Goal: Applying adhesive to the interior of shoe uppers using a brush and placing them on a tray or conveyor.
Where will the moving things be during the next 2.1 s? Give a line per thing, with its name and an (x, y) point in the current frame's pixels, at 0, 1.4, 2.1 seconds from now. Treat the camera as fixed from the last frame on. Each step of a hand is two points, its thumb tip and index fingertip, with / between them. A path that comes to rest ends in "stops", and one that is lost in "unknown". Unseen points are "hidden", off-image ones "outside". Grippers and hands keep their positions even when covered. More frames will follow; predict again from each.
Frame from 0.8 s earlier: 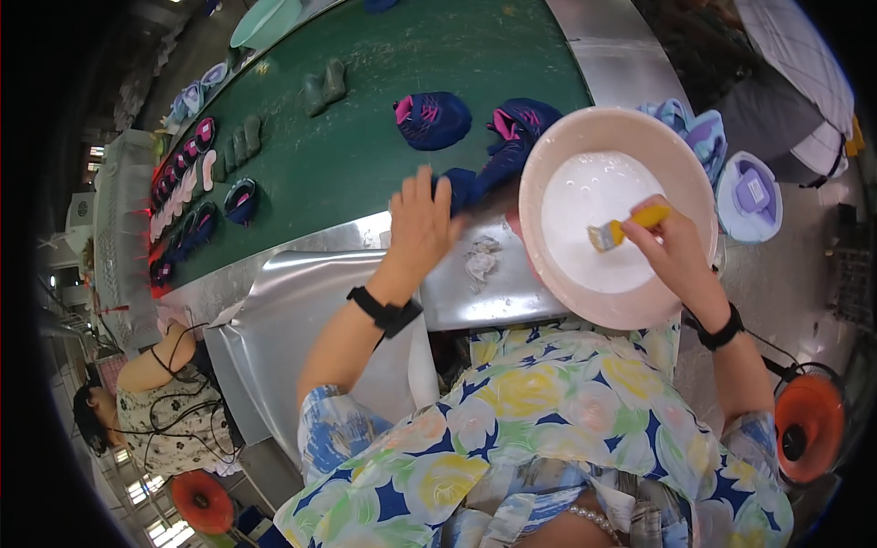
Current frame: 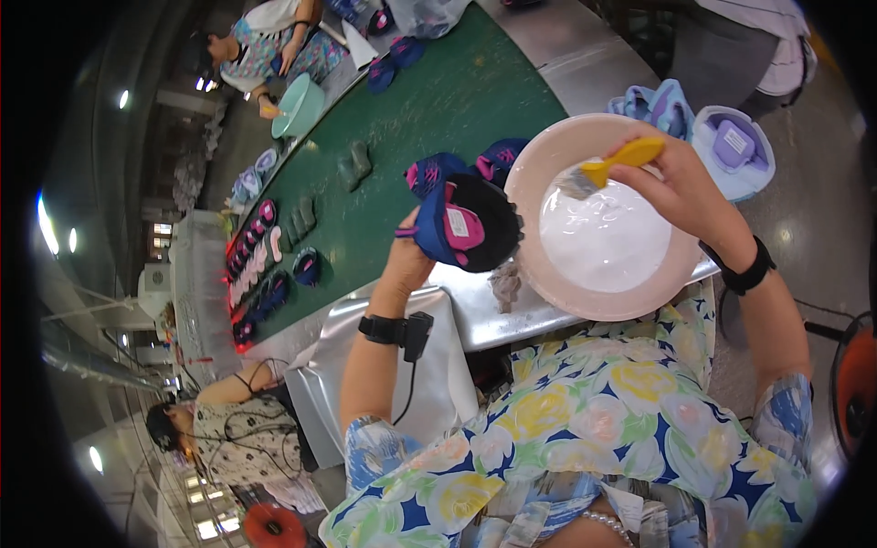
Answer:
yellow-handled brush: (610, 167) (565, 201) (605, 191)
navy and pink shoe upper: (466, 223) (538, 243) (417, 207)
left hand: (440, 225)/(442, 198) (510, 220)/(544, 227) (399, 229)/(399, 213)
right hand: (621, 173)/(618, 160) (574, 216)/(575, 196) (616, 187)/(616, 179)

